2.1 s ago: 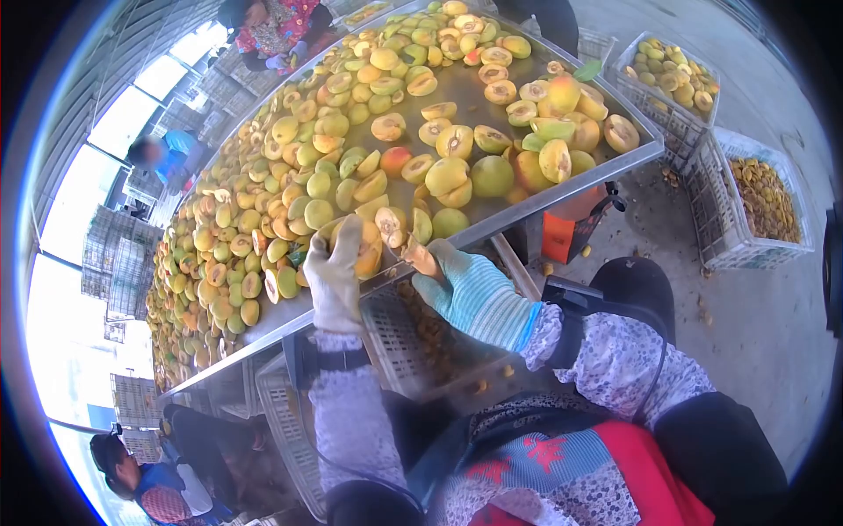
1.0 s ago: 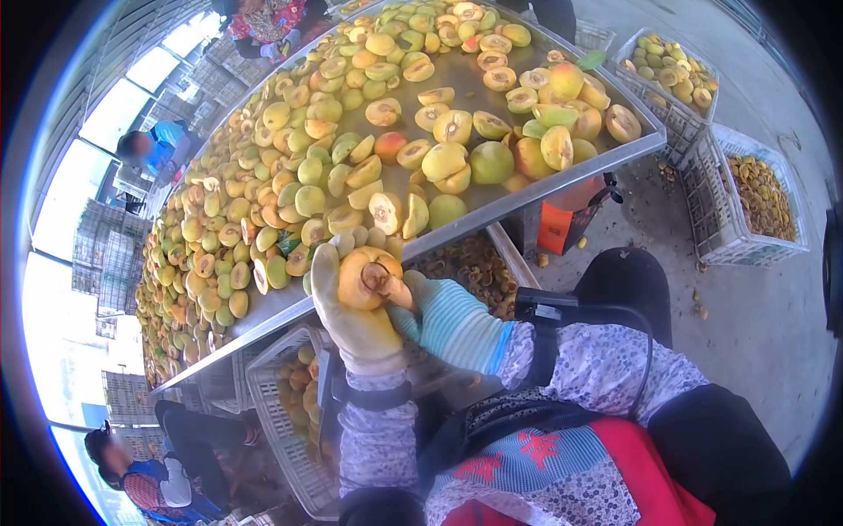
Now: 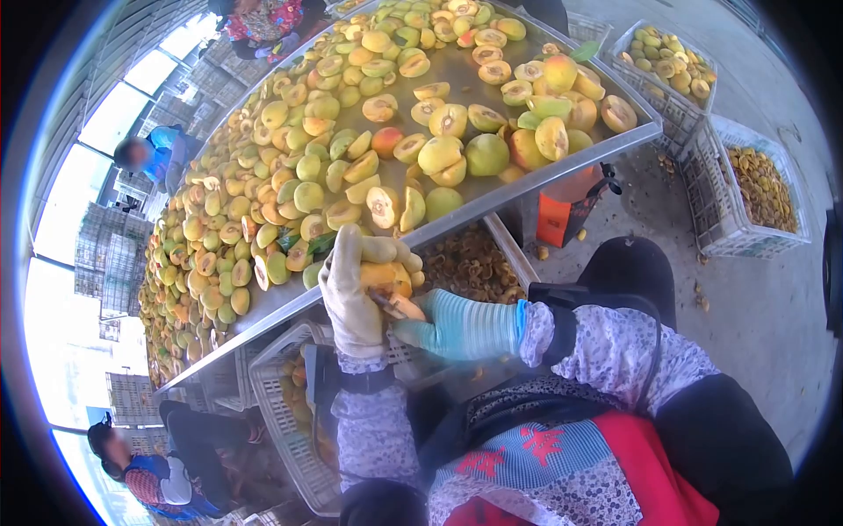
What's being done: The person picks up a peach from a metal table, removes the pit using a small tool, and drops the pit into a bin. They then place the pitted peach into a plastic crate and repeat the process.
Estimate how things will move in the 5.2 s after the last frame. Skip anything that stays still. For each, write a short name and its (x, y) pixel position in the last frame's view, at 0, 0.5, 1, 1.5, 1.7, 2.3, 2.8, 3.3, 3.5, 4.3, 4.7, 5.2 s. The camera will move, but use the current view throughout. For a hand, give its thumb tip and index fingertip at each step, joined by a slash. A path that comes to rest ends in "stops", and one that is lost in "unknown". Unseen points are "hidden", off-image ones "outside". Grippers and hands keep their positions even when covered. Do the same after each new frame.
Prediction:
pitting tool with wooden handle: (400, 306) (409, 311) (409, 321) (378, 284) (387, 324) (411, 283) (379, 274) (384, 288) (389, 293) (412, 307) stops
orange peach half: (383, 280) (397, 286) (358, 265) (368, 300) (330, 333) hidden hidden hidden hidden hidden hidden hidden
yellow-green peach half: hidden (353, 243) (353, 243) (353, 243) (353, 243) (351, 230) (350, 271) (355, 279) (365, 285) (376, 297) (383, 303) (401, 295)
left hand: (344, 231)/(384, 256) (364, 232)/(395, 265) (301, 238)/(336, 230) (322, 278)/(348, 257) (280, 314)/(306, 300) (366, 225)/(335, 221) (348, 267)/(308, 237) (322, 256)/(330, 238) (368, 258)/(344, 233) (367, 243)/(403, 269) (363, 249)/(410, 285) (385, 241)/(413, 289)
right hand: (391, 324)/(403, 335) (402, 332)/(406, 330) (406, 335)/(425, 351) (373, 301)/(374, 272) (406, 330)/(408, 311) (426, 300)/(427, 276) (381, 292)/(388, 269) (386, 305)/(385, 277) (394, 310)/(395, 288) (409, 331)/(419, 330) (417, 340)/(431, 346) (417, 331)/(430, 333)

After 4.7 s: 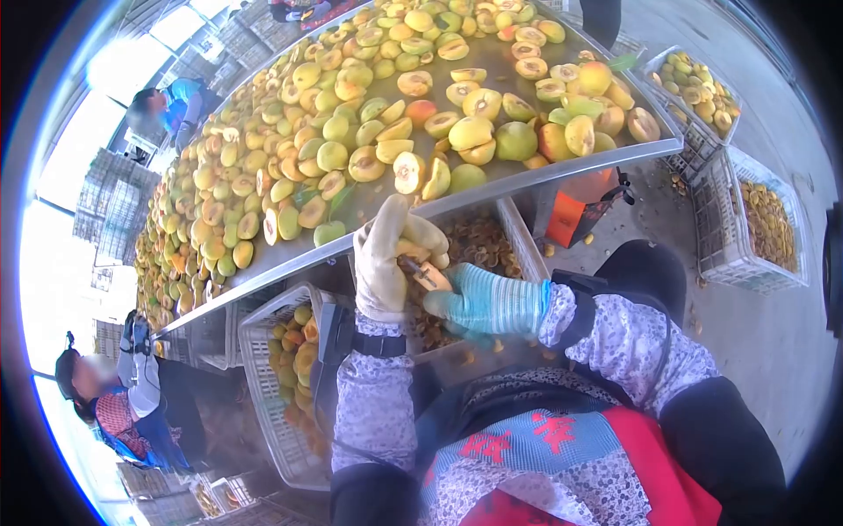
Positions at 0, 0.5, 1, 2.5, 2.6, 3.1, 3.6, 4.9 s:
pitting tool with wooden handle: (428, 275) (432, 276) (421, 276) (409, 278) (414, 284) (447, 269) (433, 222) (391, 257)
yellow-green peach half: (410, 255) (426, 251) (410, 249) (395, 259) (396, 259) hidden hidden hidden
yellow peach half: (366, 163) (366, 163) (366, 163) (366, 163) (366, 163) (366, 163) (363, 164) (368, 238)
left hand: (394, 202)/(432, 247) (417, 198)/(435, 252) (377, 190)/(402, 226) (350, 209)/(387, 230) (353, 210)/(387, 220) (261, 279)/(254, 262) (367, 158)/(362, 149) (325, 201)/(364, 203)
right hand: (429, 305)/(440, 315) (429, 297)/(440, 303) (425, 304)/(429, 319) (410, 307)/(416, 309) (422, 309)/(425, 304) (468, 286)/(465, 269) (439, 244)/(442, 221) (393, 273)/(401, 266)

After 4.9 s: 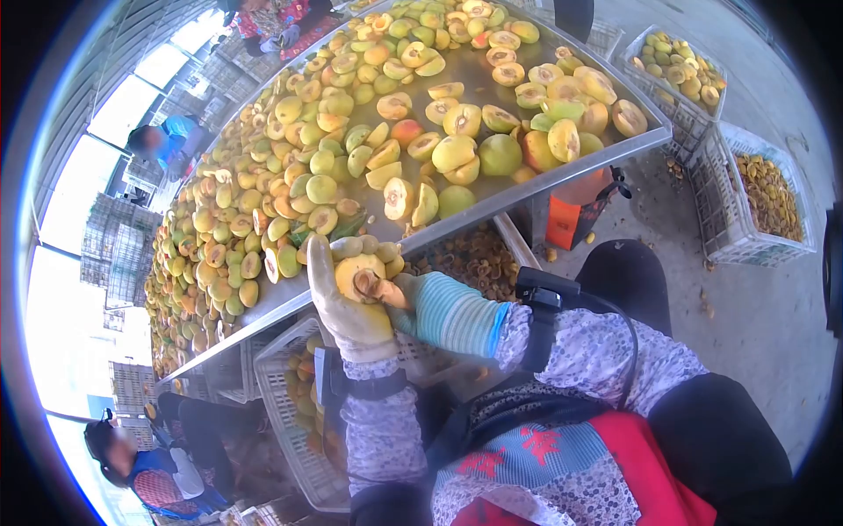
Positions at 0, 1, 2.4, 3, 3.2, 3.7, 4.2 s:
pitting tool with wooden handle: (386, 291) (410, 309) (437, 281) (411, 286) (398, 265) (401, 257) (396, 280)
yellow peach half: (360, 277) (394, 290) (287, 369) hidden hidden hidden hidden
yellow-green peach half: (309, 251) (309, 251) (309, 251) (308, 235) (306, 233) (362, 260) (369, 270)
left hand: (312, 248)/(351, 243) (364, 234)/(399, 268) (293, 346)/(286, 337) (323, 227)/(300, 227) (307, 217)/(302, 213) (348, 251)/(356, 233) (327, 247)/(355, 229)
right hand: (389, 307)/(397, 298) (406, 335)/(404, 321) (449, 294)/(452, 276) (421, 299)/(427, 282) (394, 289)/(401, 267) (397, 274)/(408, 253) (394, 294)/(406, 279)

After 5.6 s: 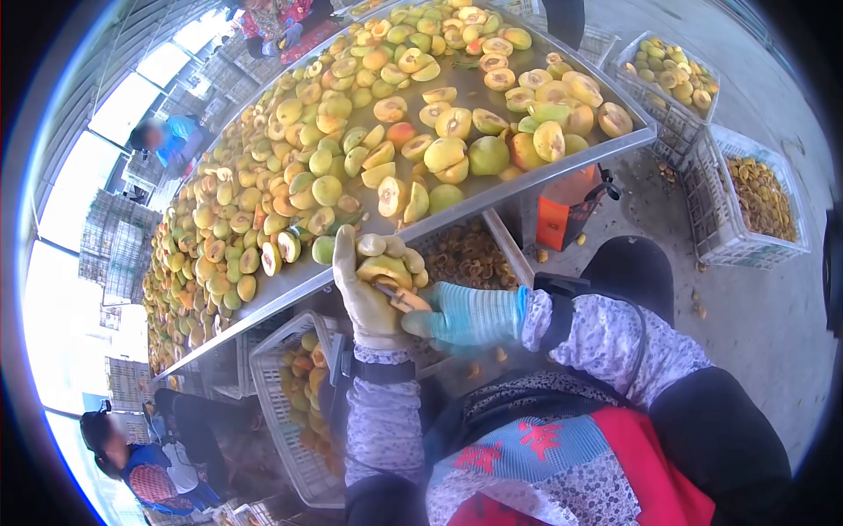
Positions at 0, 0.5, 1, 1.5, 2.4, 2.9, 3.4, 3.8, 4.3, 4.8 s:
pitting tool with wooden handle: (406, 300) (432, 275) (388, 282) (405, 252) (419, 269) (402, 255) (417, 218) (384, 255) (392, 272) (395, 282)
yellow-green peach half: (383, 275) (356, 256) (382, 265) (364, 291) hidden hidden hidden hidden hidden hidden
green peach half: (325, 249) (325, 249) (325, 249) (325, 249) (325, 249) (325, 249) (346, 225) (357, 241) (371, 256) (375, 258)
left hand: (342, 230)/(374, 249) (309, 252)/(338, 228) (354, 262)/(378, 238) (341, 287)/(347, 260) (268, 351)/(278, 351) (323, 225)/(311, 223) (354, 215)/(344, 204) (343, 235)/(329, 210) (338, 235)/(359, 226) (329, 232)/(378, 236)
right hand: (407, 322)/(419, 328) (437, 290)/(446, 276) (381, 292)/(386, 276) (395, 278)/(392, 254) (418, 293)/(428, 281) (404, 278)/(410, 261) (407, 245)/(425, 236) (386, 269)/(397, 252) (394, 286)/(399, 268) (391, 297)/(394, 297)

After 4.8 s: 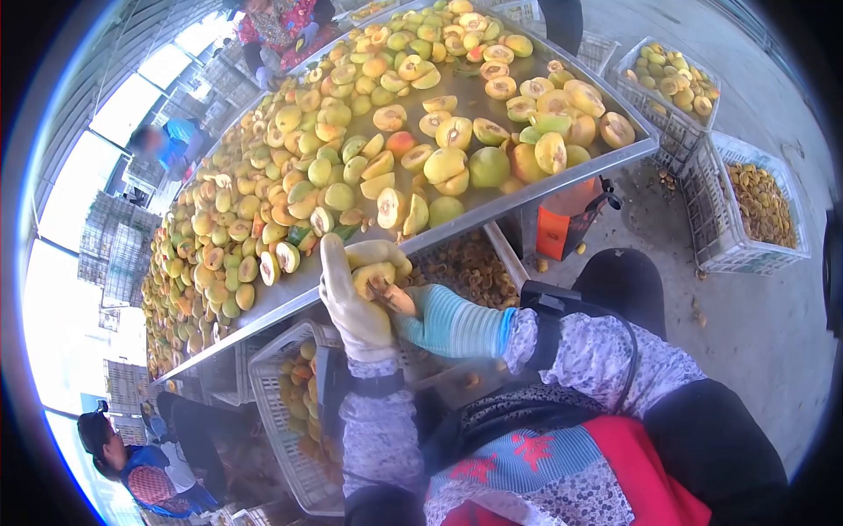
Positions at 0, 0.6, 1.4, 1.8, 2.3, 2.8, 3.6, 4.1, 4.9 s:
pitting tool with wooden handle: (394, 297) (405, 318) (434, 262) (431, 279) (410, 249) (387, 269) (388, 284) (391, 287) (397, 295)
green peach half: (374, 280) (391, 301) (288, 351) hidden hidden hidden hidden hidden hidden
yellow-orange peach half: (390, 208) (390, 208) (390, 208) (390, 208) (374, 214) (360, 258) (365, 272) (369, 275) (379, 275)
left hand: (327, 249)/(377, 252) (357, 245)/(388, 288) (311, 335)/(273, 310) (306, 251)/(306, 245) (366, 204)/(358, 197) (311, 249)/(343, 222) (315, 251)/(351, 239) (324, 252)/(353, 243) (347, 240)/(389, 251)
right hand: (390, 313)/(394, 311) (408, 351)/(417, 358) (449, 277)/(461, 265) (443, 294)/(453, 279) (410, 267)/(422, 254) (383, 282)/(396, 271) (382, 297)/(393, 285) (390, 307)/(396, 286) (394, 321)/(395, 322)

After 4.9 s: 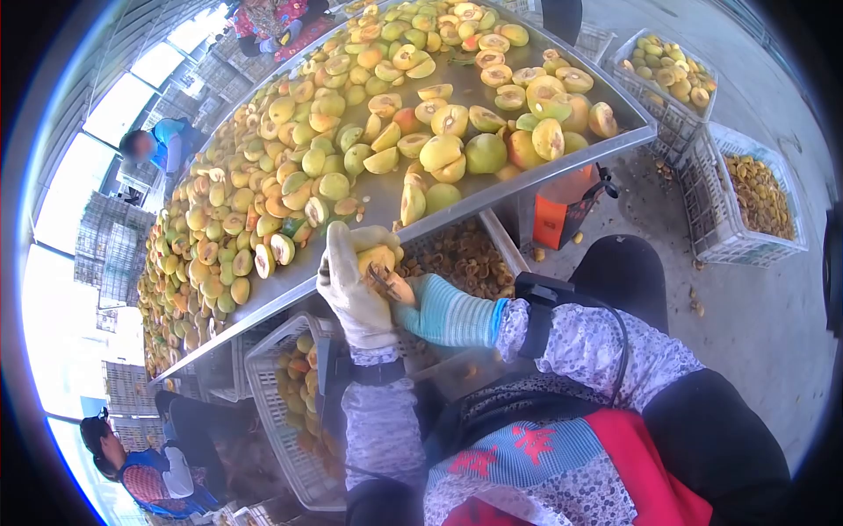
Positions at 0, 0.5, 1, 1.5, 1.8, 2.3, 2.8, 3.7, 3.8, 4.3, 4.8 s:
pitting tool with wooden handle: (394, 284) (407, 291) (401, 287) (404, 297) (407, 308) (422, 317) (434, 281) (421, 208) (414, 205) (402, 246) (400, 260)
yellow-orange peach half: (375, 263) (394, 268) (385, 265) (388, 277) (391, 285) (354, 267) (272, 370) hidden hidden hidden hidden
yellow peach half: (412, 204) (412, 204) (412, 204) (412, 204) (412, 204) (412, 204) (412, 204) (395, 217) (388, 208) (373, 237) (379, 246)
left hand: (342, 227)/(385, 238) (366, 221)/(401, 252) (344, 227)/(393, 243) (343, 231)/(381, 256) (350, 239)/(382, 267) (311, 243)/(332, 248) (249, 352)/(256, 343) (404, 217)/(394, 184) (390, 212)/(396, 188) (326, 214)/(362, 196) (328, 218)/(369, 205)
right hand: (391, 310)/(392, 311) (403, 316)/(414, 321) (394, 313)/(399, 316) (405, 320)/(409, 322) (409, 328)/(415, 324) (427, 323)/(427, 302) (439, 296)/(452, 284) (407, 231)/(408, 215) (399, 232)/(400, 221) (403, 260)/(417, 246) (398, 275)/(407, 260)

